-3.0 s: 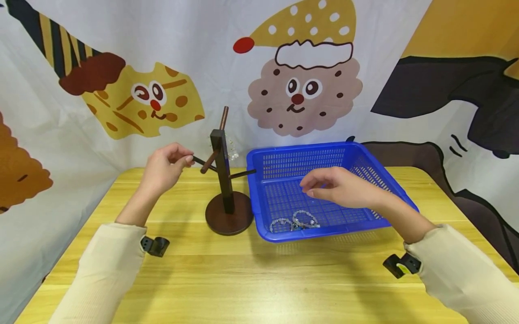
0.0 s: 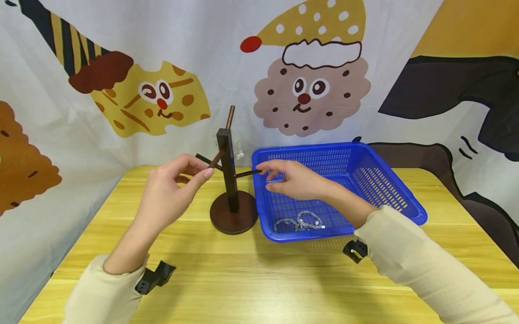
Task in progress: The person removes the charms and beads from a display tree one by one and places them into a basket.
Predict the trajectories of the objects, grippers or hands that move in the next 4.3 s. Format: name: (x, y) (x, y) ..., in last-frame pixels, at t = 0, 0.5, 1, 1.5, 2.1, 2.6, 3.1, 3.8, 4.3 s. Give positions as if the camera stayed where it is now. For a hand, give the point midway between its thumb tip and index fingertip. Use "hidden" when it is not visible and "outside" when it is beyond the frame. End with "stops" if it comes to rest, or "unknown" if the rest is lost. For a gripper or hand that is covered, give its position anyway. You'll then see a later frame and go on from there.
left hand: (211, 172) (209, 171) (200, 165) (192, 157) (185, 147) (186, 141) stops
right hand: (262, 178) (263, 178) (262, 184) (257, 194) (240, 204) (231, 207) (231, 208) (242, 192) (244, 177)

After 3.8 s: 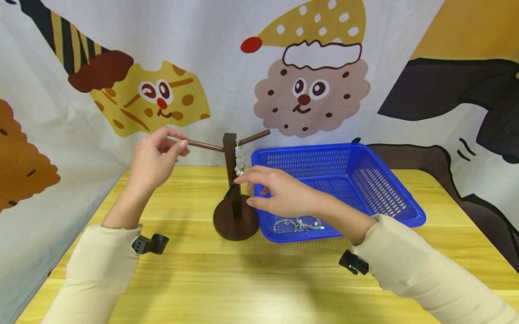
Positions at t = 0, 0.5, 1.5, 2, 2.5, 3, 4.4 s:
pale crystal bead bracelet with charm: (239, 157) (239, 157) (241, 159) (245, 158) (249, 153) (259, 149) (279, 140)
right hand: (242, 193) (244, 177) (239, 174) (246, 170) (256, 166) (269, 160) (291, 147)

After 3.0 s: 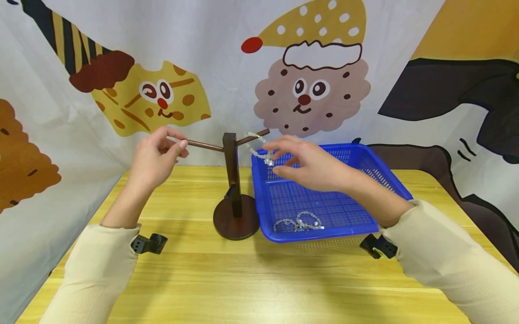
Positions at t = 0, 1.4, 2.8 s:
pale crystal bead bracelet with charm: (259, 148) (279, 140) hidden
right hand: (270, 160) (291, 147) unknown

